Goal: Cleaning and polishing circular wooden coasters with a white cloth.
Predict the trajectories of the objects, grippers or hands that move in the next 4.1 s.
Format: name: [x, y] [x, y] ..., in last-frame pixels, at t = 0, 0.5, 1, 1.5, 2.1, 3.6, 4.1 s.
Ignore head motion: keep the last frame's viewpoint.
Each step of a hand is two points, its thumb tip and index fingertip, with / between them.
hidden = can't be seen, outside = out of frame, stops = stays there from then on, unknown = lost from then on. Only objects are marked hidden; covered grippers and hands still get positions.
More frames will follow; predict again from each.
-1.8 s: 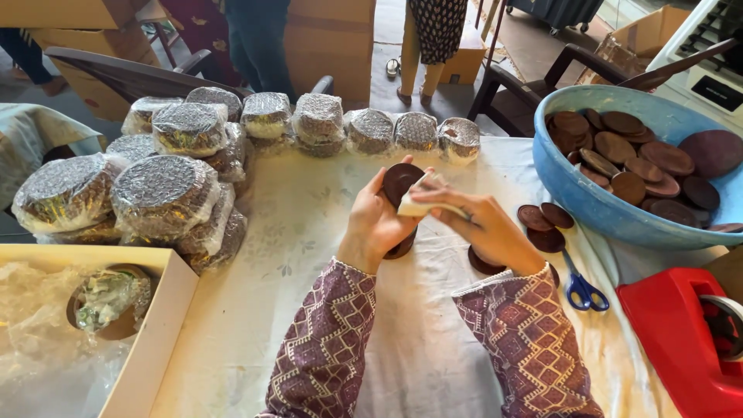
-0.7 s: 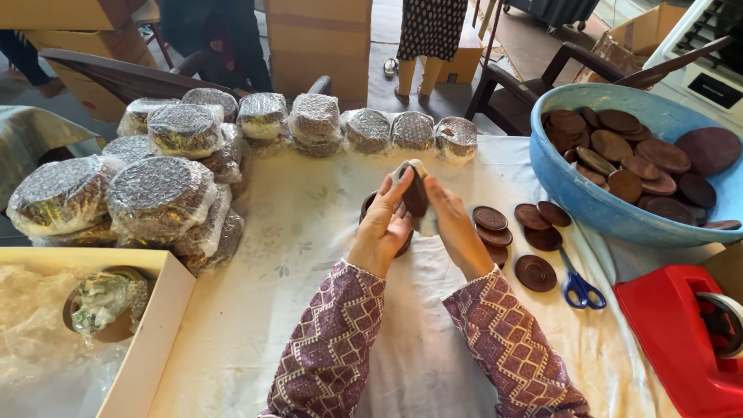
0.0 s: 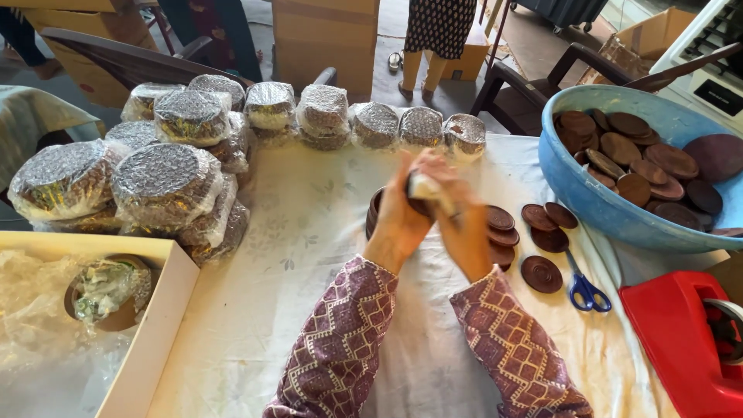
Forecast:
white cloth: [425, 187] [443, 181] [452, 176] [467, 169] [485, 168] [489, 201] [445, 177]
round dark wooden coaster: [416, 195] [437, 182] [442, 187] [445, 192] [407, 191] hidden hidden
round carved wooden coaster: [498, 217] [498, 217] [498, 217] hidden hidden hidden [428, 186]
left hand: [409, 159]/[435, 150] [409, 169]/[427, 147] [469, 204]/[419, 137] [453, 223]/[449, 148] [415, 218]/[408, 159] [423, 195]/[416, 163] [398, 156]/[421, 150]
right hand: [433, 191]/[433, 162] [457, 181]/[433, 142] [449, 176]/[436, 173] [464, 168]/[457, 162] [485, 162]/[487, 152] [486, 213]/[494, 213] [439, 188]/[438, 166]

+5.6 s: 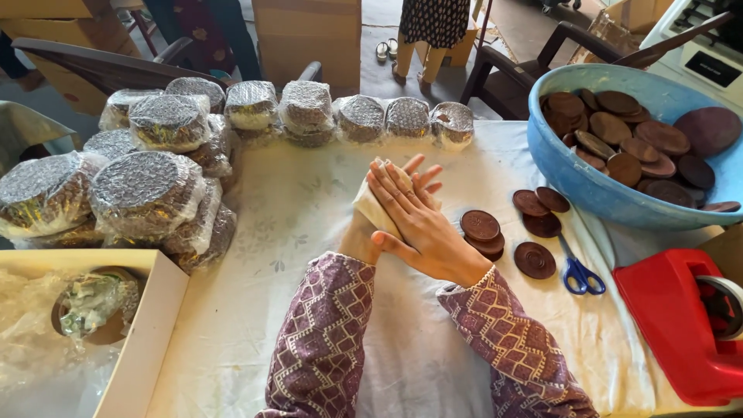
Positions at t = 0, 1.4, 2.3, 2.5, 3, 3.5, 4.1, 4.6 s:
white cloth: [376, 203] [386, 196] [375, 199] [387, 193] [389, 194] [421, 172] [381, 194] [386, 181]
round carved wooden coaster: hidden hidden [367, 179] [371, 184] [382, 198] [398, 178] hidden hidden
left hand: [369, 158]/[416, 153] [361, 158]/[402, 150] [351, 153]/[398, 145] [361, 155]/[400, 143] [360, 159]/[400, 150] [356, 156]/[394, 149] [369, 164]/[402, 158] [380, 162]/[408, 151]
right hand: [372, 237]/[373, 174] [379, 226]/[390, 161] [371, 235]/[376, 169] [385, 221]/[390, 159] [387, 217]/[390, 160] [412, 187]/[417, 164] [395, 205]/[388, 170] [389, 212]/[391, 162]

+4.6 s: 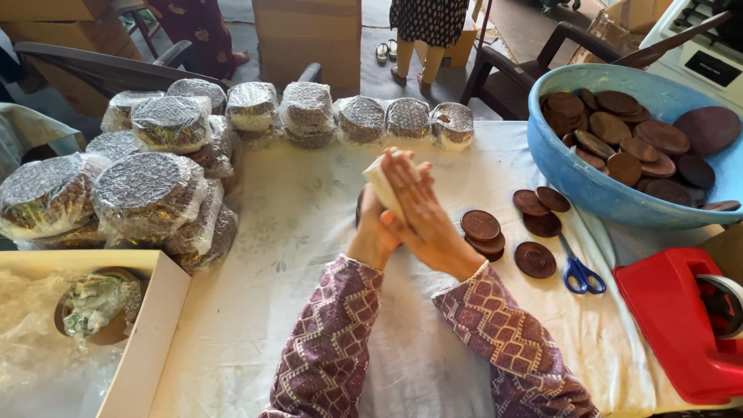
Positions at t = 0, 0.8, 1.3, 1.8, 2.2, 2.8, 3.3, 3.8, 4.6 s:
white cloth: [382, 181] [381, 185] [365, 191] [374, 188] [409, 169] [427, 166] [366, 192] [358, 198] [375, 186]
round carved wooden coaster: hidden [369, 175] [380, 173] [391, 172] [401, 170] [406, 193] [367, 199] hidden hidden
left hand: [377, 162]/[405, 151] [344, 151]/[393, 136] [351, 152]/[401, 142] [359, 153]/[405, 143] [373, 158]/[398, 147] [376, 156]/[415, 154] [336, 156]/[382, 145] [346, 158]/[395, 153] [339, 154]/[388, 153]
right hand: [385, 212]/[388, 162] [383, 209]/[385, 161] [373, 220]/[374, 164] [379, 213]/[380, 160] [405, 185]/[405, 154] [420, 177]/[423, 168] [373, 213]/[364, 173] [364, 237]/[358, 179] [376, 222]/[375, 165]

